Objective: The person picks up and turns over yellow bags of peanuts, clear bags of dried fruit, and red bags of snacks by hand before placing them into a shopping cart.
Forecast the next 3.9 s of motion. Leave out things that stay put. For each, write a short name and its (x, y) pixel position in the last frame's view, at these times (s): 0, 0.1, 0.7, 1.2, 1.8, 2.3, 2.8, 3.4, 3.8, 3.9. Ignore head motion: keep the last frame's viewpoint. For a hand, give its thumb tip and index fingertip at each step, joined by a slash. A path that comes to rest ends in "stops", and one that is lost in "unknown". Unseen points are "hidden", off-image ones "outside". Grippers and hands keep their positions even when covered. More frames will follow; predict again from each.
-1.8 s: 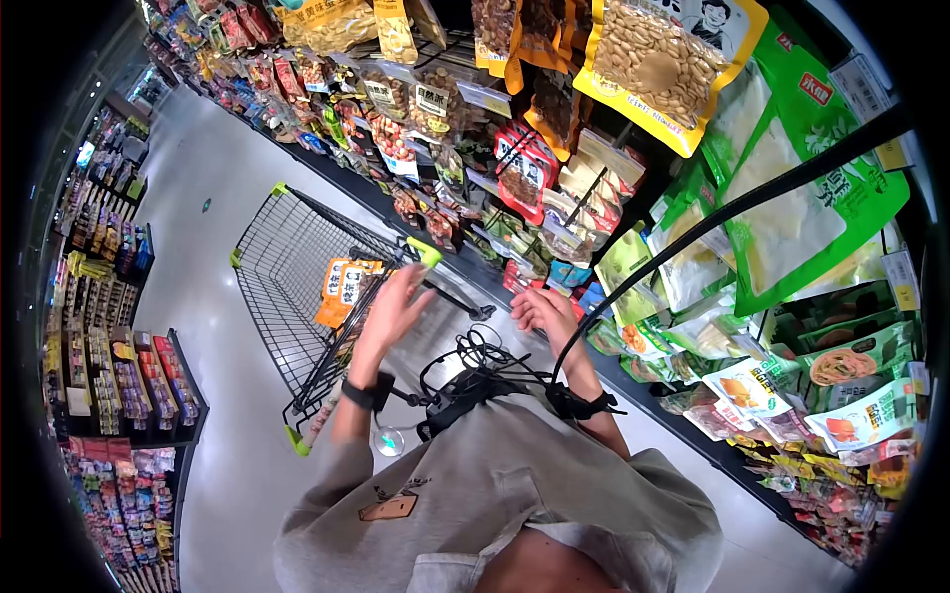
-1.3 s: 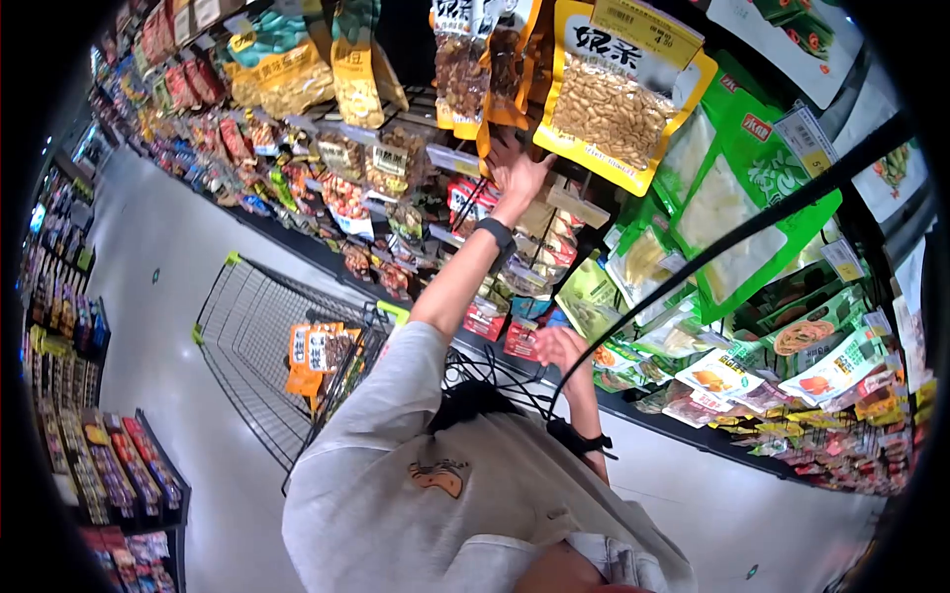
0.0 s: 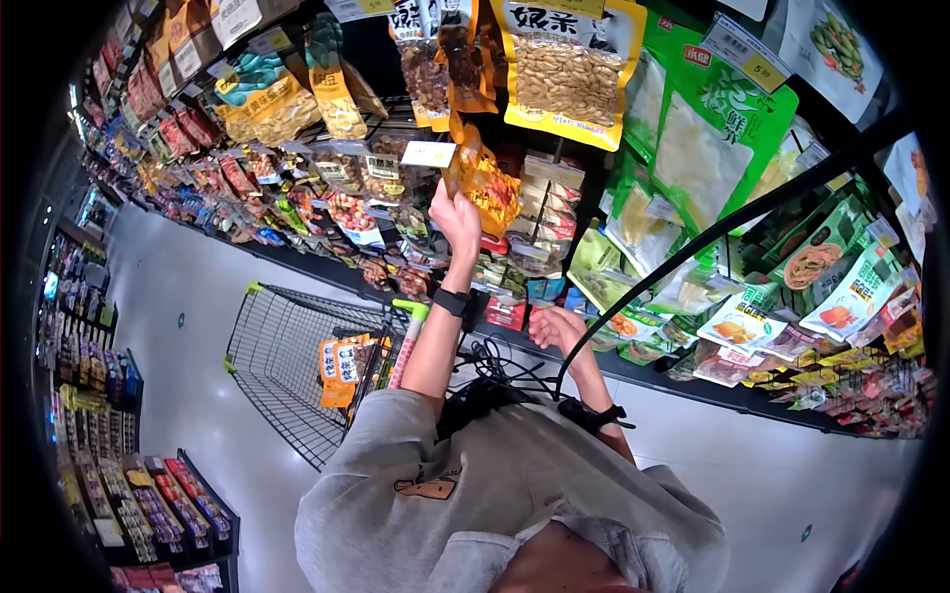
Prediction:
orange-yellow snack pouch: (487, 185) (483, 190) (467, 271) (366, 345) (313, 386) (317, 387) (336, 384) (324, 398) (360, 371) (367, 369)
orange-yellow snack pouch: (466, 151) (457, 161) (445, 335) (386, 382) (329, 425) (331, 432) (335, 426) (339, 418) (342, 412) (347, 409)
left hand: (455, 179)/(459, 170) (448, 177)/(449, 170) (422, 269)/(428, 269) (319, 347)/(325, 334) (283, 384)/(285, 374) (280, 379)/(285, 368) (286, 374)/(292, 361) (272, 394)/(279, 385) (300, 360)/(317, 348) (304, 355)/(324, 342)
right hand: (549, 307)/(534, 316) (542, 312)/(530, 322) (548, 313)/(540, 303) (426, 374)/(419, 351) (353, 399)/(356, 397) (382, 382)/(359, 408) (387, 393)/(375, 383) (370, 410)/(371, 384) (410, 395)/(416, 373) (417, 395)/(422, 371)

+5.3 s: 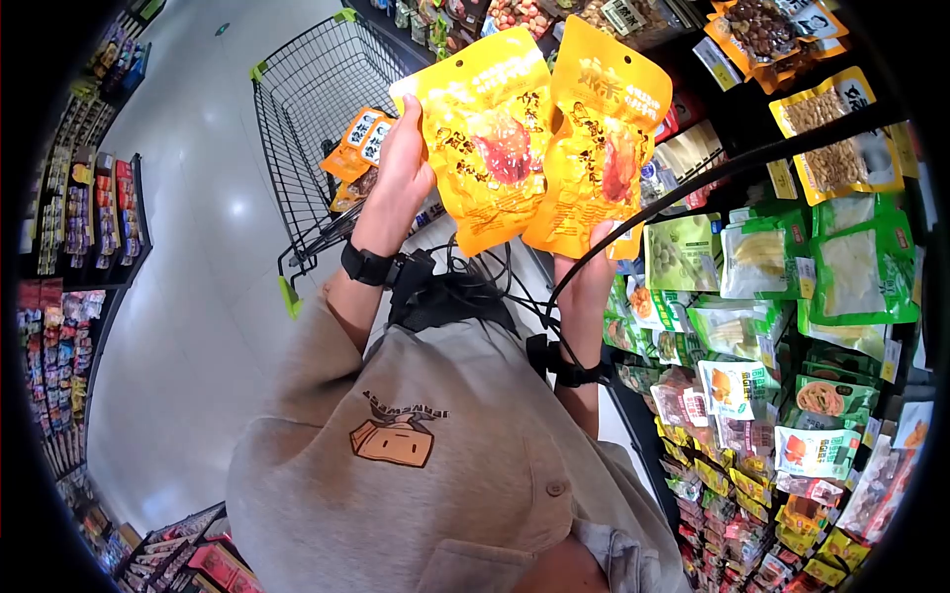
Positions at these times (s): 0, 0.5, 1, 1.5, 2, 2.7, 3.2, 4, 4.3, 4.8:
orange-yellow snack pouch: (487, 141) (518, 145) (469, 129) (471, 231) (322, 156) hidden hidden hidden hidden hidden
orange-yellow snack pouch: (600, 145) (594, 147) (589, 148) (498, 139) (382, 148) hidden hidden hidden hidden hidden
left hand: (408, 92)/(441, 91) (517, 165)/(517, 130) (484, 161)/(475, 129) (492, 166)/(486, 136) (353, 136)/(364, 130) (581, 207)/(588, 195) (666, 197)/(670, 193) (662, 124)/(667, 121) (664, 115)/(677, 106) (663, 116)/(660, 115)

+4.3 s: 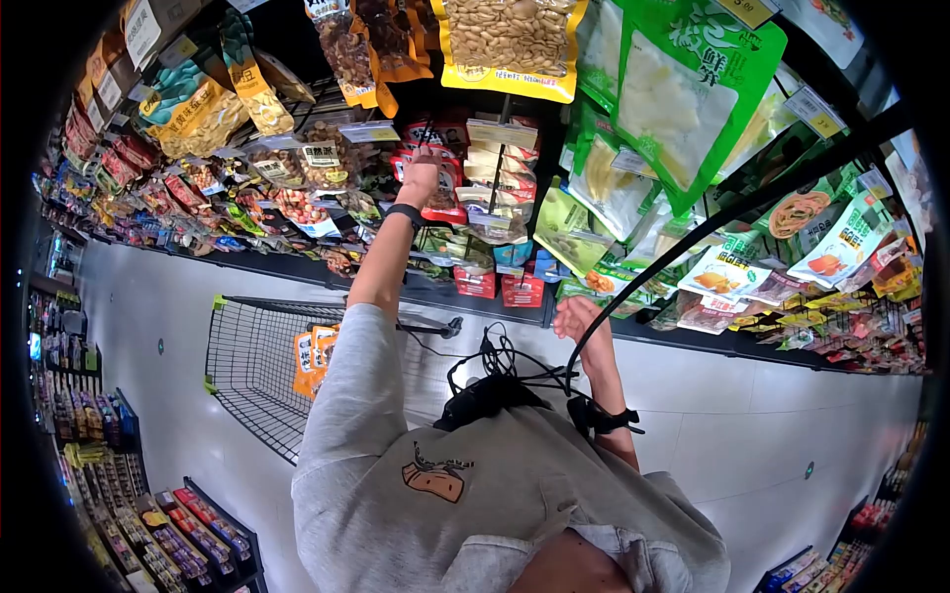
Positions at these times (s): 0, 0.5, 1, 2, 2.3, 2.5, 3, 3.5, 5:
yellow bags of peanuts: (509, 37) (509, 37) (509, 37) (515, 18) (503, 22) (500, 19) (521, 22) (489, 55) (248, 448)
left hand: (434, 166)/(436, 146) (435, 166)/(435, 166) (426, 166)/(426, 165) (502, 4)/outside outside outside (490, 8)/outside (462, 29)/(465, 11) (231, 397)/(233, 395)
right hand: (574, 295)/(563, 305) (600, 301)/(587, 309) (599, 307)/(587, 316) (612, 307)/(598, 315) (626, 296)/(611, 305) (624, 292)/(610, 300) (610, 285)/(597, 293) (602, 296)/(589, 305) (388, 364)/(385, 375)

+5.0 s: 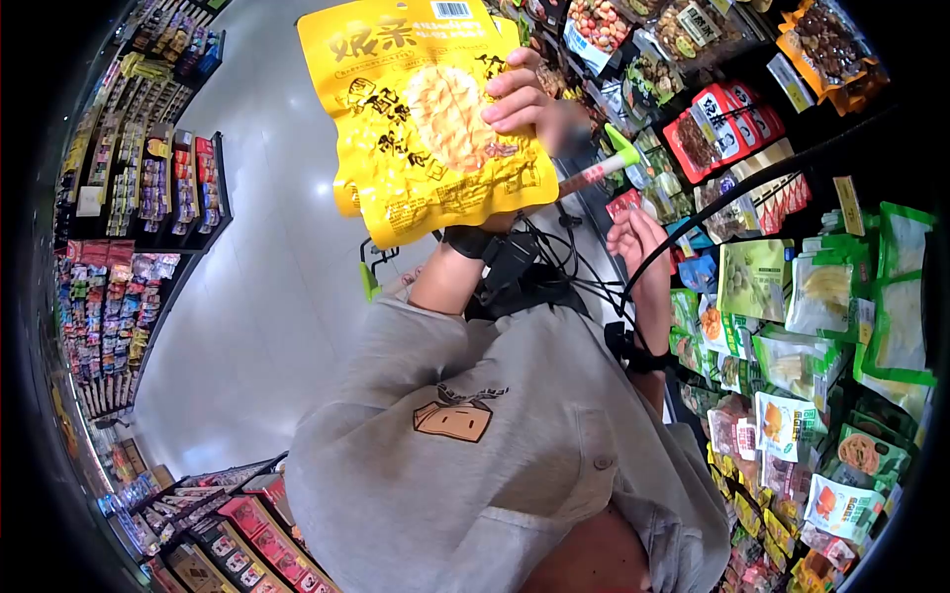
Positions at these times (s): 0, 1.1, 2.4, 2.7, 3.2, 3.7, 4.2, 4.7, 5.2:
yellow bags of peanuts: (430, 122) (527, 141) (491, 143) (471, 130) (423, 109) hidden hidden hidden hidden
left hand: (497, 60)/(511, 61) (561, 107)/(615, 95) (550, 114)/(597, 102) (517, 97)/(534, 90) (436, 151)/(437, 149) (638, 115)/(641, 117) (761, 180)/(774, 177) (757, 192)/(768, 183) (747, 195)/(749, 199)
right hand: (639, 212)/(620, 215) (634, 197)/(607, 170) (582, 202)/(558, 189) (568, 208)/(544, 204) (633, 200)/(614, 195) (674, 228)/(657, 223) (777, 316)/(766, 311) (793, 339)/(784, 333) (787, 322)/(778, 318)

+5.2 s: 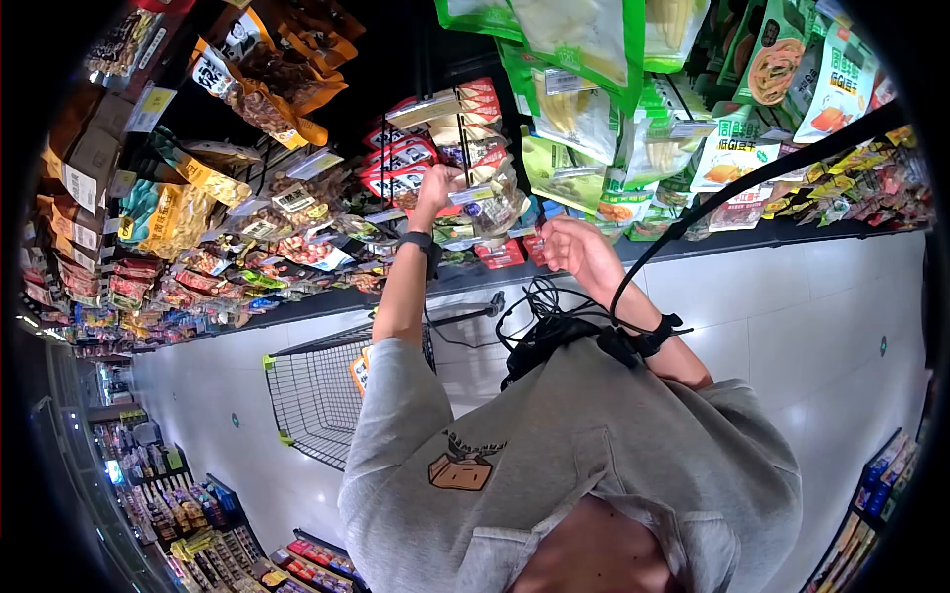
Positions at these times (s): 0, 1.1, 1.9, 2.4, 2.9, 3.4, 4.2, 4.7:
clear and cream bags of dried fruit: (484, 200) (433, 317) (406, 325) (386, 315) (335, 332) (339, 351) (333, 368) (335, 381)
left hand: (460, 183)/(466, 179) (381, 323)/(383, 316) (317, 313)/(314, 311) (314, 344)/(292, 320) (350, 379)/(336, 354) (338, 409)/(335, 378) (334, 420)/(331, 392) (330, 438)/(327, 408)
right hand: (558, 220)/(548, 234) (518, 243)/(506, 244) (464, 299)/(437, 307) (445, 295)/(422, 304) (399, 342)/(387, 318) (411, 337)/(386, 337) (386, 390)/(374, 354) (390, 384)/(377, 359)

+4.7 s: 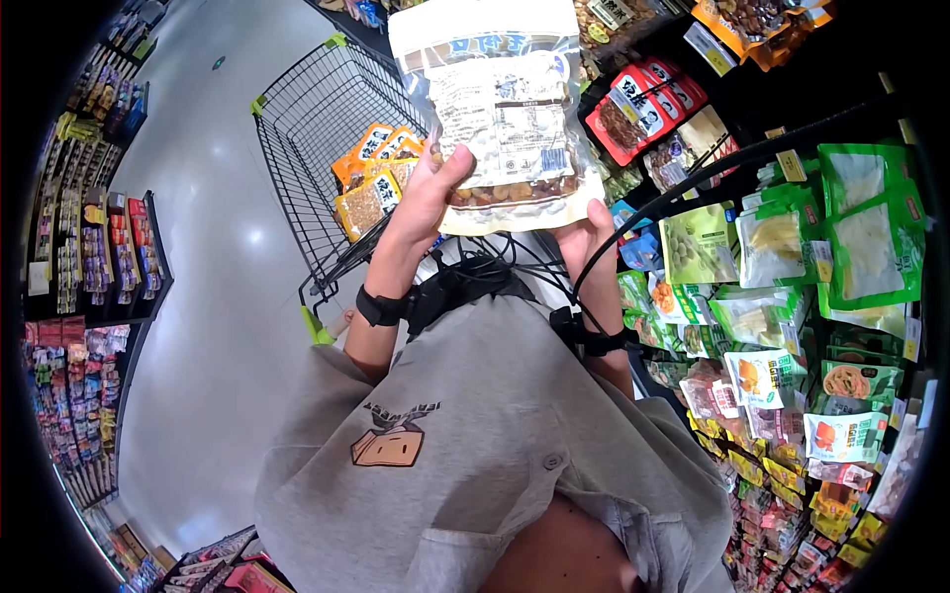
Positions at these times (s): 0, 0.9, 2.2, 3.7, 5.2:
left hand: (466, 140)/(465, 117) (470, 166)/(462, 121) (467, 169)/(446, 117) (479, 186)/(469, 144) (468, 156)/(477, 133)
right hand: (592, 195)/(567, 160) (586, 226)/(570, 178) (571, 209)/(567, 177) (567, 216)/(581, 189) (571, 216)/(571, 191)

